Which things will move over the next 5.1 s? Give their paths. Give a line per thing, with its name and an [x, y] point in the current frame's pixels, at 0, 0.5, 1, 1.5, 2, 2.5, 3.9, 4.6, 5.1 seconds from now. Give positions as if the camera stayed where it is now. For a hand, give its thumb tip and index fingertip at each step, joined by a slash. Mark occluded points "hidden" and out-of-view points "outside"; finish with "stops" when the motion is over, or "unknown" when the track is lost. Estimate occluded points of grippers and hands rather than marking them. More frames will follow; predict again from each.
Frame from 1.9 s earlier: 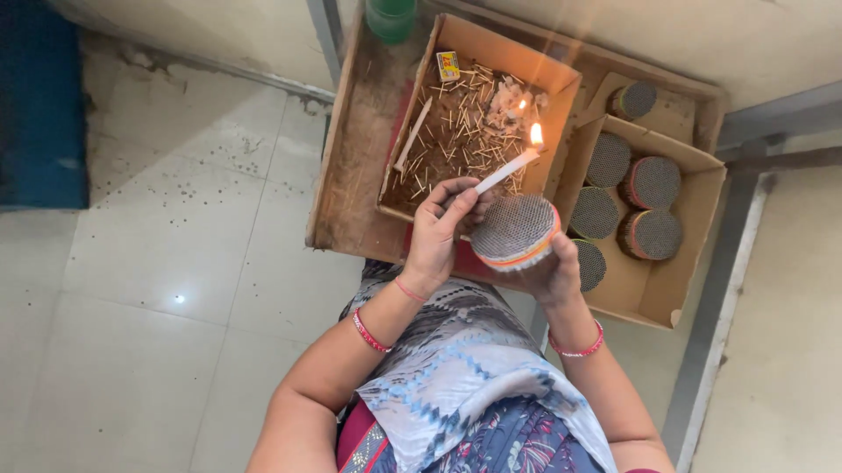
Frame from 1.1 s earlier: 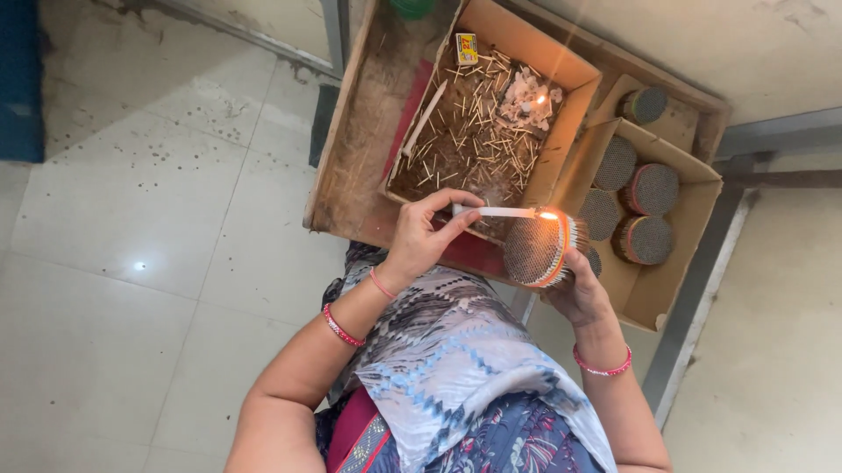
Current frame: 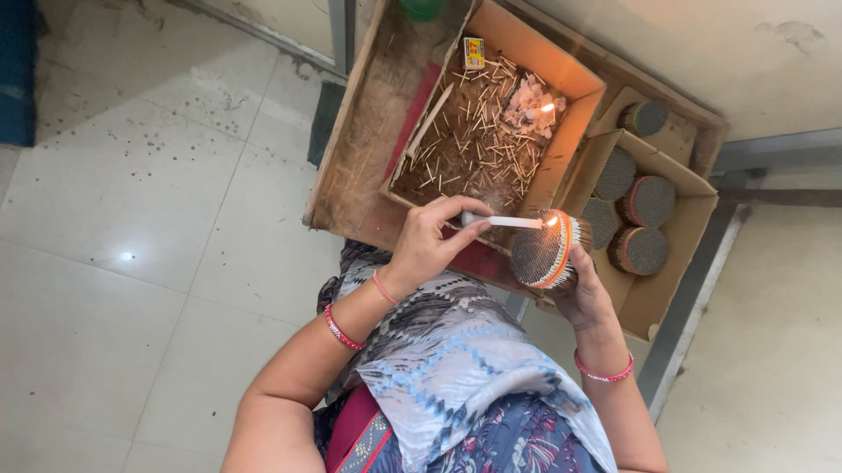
right hand: [579, 246]/[550, 234] [580, 246]/[549, 232] [582, 248]/[550, 232] [578, 247]/[547, 234] [583, 242]/[547, 233] [587, 244]/[548, 233] [590, 238]/[554, 229] [597, 240]/[561, 224] [597, 238]/[558, 225]

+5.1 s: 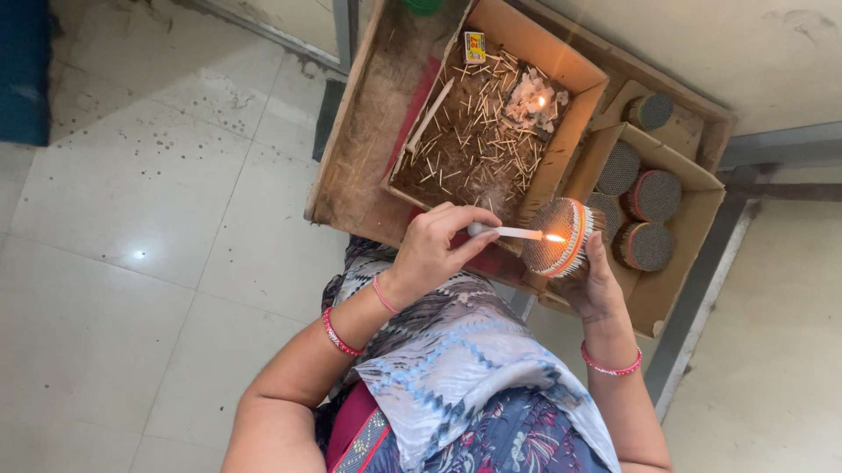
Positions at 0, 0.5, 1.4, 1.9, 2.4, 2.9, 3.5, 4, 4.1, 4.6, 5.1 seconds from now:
right hand: [600, 234]/[561, 222] [598, 232]/[562, 223] [594, 231]/[559, 224] [603, 232]/[565, 219] [604, 228]/[567, 218] [604, 227]/[568, 214] [612, 230]/[572, 212] [610, 224]/[575, 210] [610, 225]/[573, 212] [618, 224]/[580, 209] [620, 229]/[577, 212]

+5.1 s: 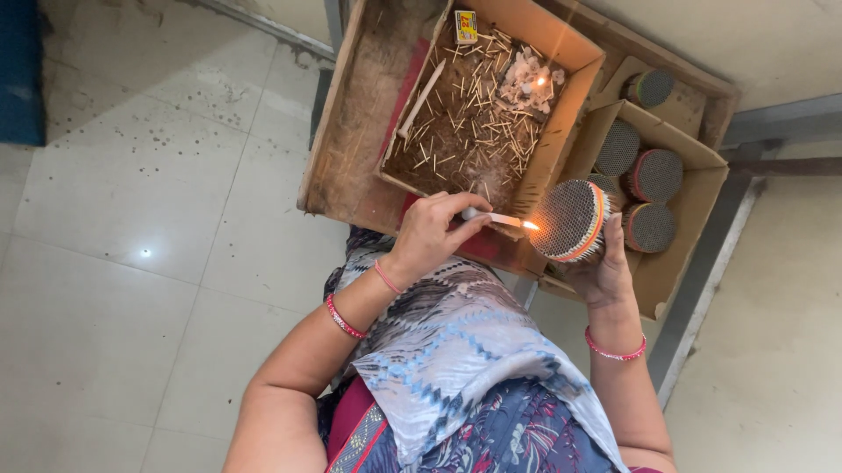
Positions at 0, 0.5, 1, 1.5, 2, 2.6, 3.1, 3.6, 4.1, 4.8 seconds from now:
lit white candle: [495, 218] [506, 220] [506, 218] [506, 231] [514, 233] [511, 204] [494, 202] [502, 212] [511, 223] [520, 240]
round bundle of small tubes with orange band: [571, 222] [564, 225] [557, 228] [563, 222] [562, 220] [545, 236] [549, 237] [554, 232] [554, 230] [562, 220]
left hand: [488, 219]/[485, 209] [498, 224]/[497, 212] [500, 222]/[499, 208] [502, 237]/[501, 223] [511, 239]/[511, 225] [508, 211]/[506, 198] [491, 205]/[489, 194] [498, 215]/[495, 203] [508, 229]/[506, 216] [516, 247]/[514, 230]
right hand: [624, 217]/[579, 200] [612, 218]/[572, 199] [593, 221]/[557, 208] [602, 214]/[566, 202] [596, 214]/[562, 206] [572, 232]/[545, 219] [582, 233]/[549, 219] [595, 230]/[558, 211] [590, 226]/[555, 211] [594, 212]/[562, 207]

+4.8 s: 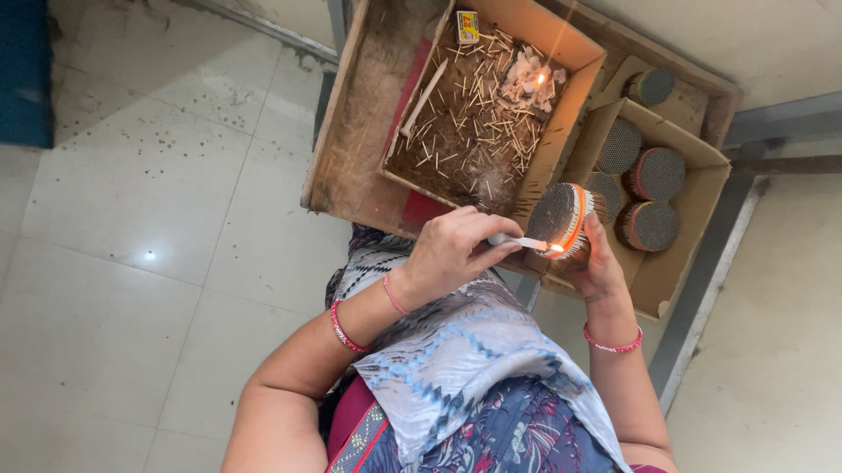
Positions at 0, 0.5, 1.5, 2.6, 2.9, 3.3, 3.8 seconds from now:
lit white candle: [520, 242] [507, 222] [494, 216] [520, 160] [537, 139] [556, 117] hidden
round bundle of small tubes with orange band: [562, 222] [560, 227] [563, 227] [518, 221] [529, 207] [531, 200] [503, 181]
left hand: [515, 249]/[513, 232] [505, 228]/[503, 216] [493, 220]/[489, 210] [479, 190]/[486, 183] [534, 169]/[529, 107] [540, 132]/[532, 49] [587, 154]/[588, 52]
right hand: [594, 215]/[562, 209] [599, 221]/[560, 205] [611, 219]/[569, 202] [559, 223]/[509, 180] [551, 194]/[517, 167] [559, 182]/[528, 147] [592, 171]/[571, 122]

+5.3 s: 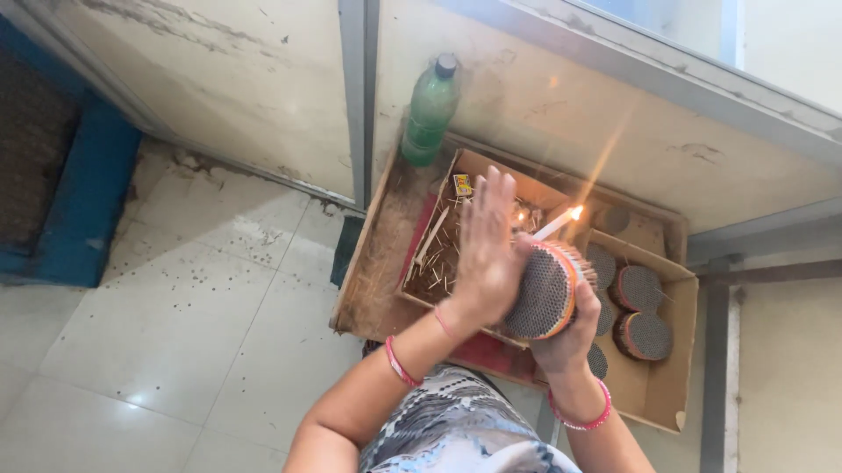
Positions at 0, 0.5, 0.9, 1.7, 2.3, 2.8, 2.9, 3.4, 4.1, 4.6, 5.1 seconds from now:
lit white candle: [551, 227] [557, 224] [561, 221] [502, 232] [488, 289] [485, 291] [478, 290] [480, 291] [492, 297] [498, 309] [498, 315]
round bundle of small tubes with orange band: [546, 289] [534, 308] [555, 280] [540, 290] [538, 323] [537, 323] [537, 322] [539, 322] [540, 321] [544, 318] [546, 317]
left hand: [538, 255]/[519, 188] [568, 238]/[557, 165] [557, 251]/[541, 182] [484, 256]/[491, 245] [469, 293]/[470, 282] [467, 295]/[470, 283] [462, 295]/[465, 283] [466, 296]/[467, 285] [474, 303]/[475, 290] [481, 315]/[483, 303] [480, 321]/[484, 308]
right hand: [580, 280]/[541, 246] [572, 281]/[546, 250] [590, 271]/[546, 240] [581, 278]/[537, 253] [563, 318]/[534, 308] [560, 319]/[533, 306] [561, 319]/[534, 306] [560, 319]/[536, 305] [558, 318]/[536, 306] [565, 314]/[543, 306] [571, 314]/[547, 308]

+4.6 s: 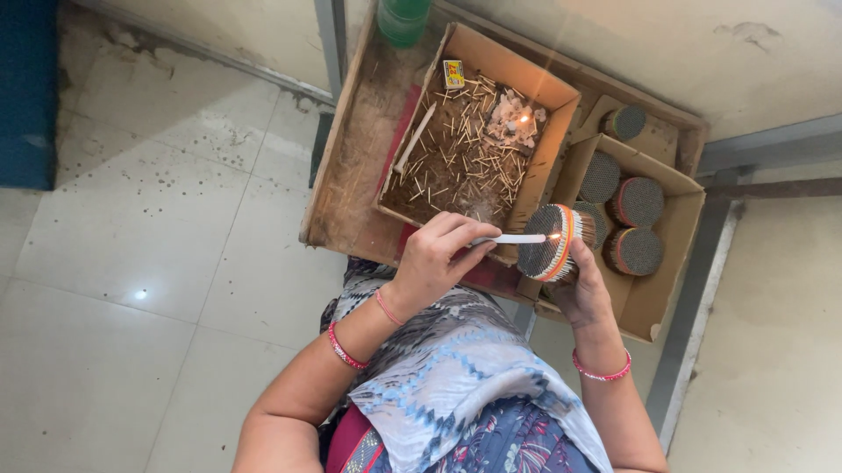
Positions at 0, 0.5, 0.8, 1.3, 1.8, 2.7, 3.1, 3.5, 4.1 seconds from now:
lit white candle: [509, 239] [509, 246] [505, 239] [496, 224] [490, 229] [499, 240] [507, 247] [510, 254] [514, 256]
left hand: [490, 245]/[493, 232] [487, 251]/[493, 238] [485, 246]/[491, 233] [481, 231]/[483, 221] [476, 236]/[478, 224] [484, 245]/[488, 235] [487, 254]/[491, 239] [487, 263]/[496, 246] [493, 265]/[502, 248]

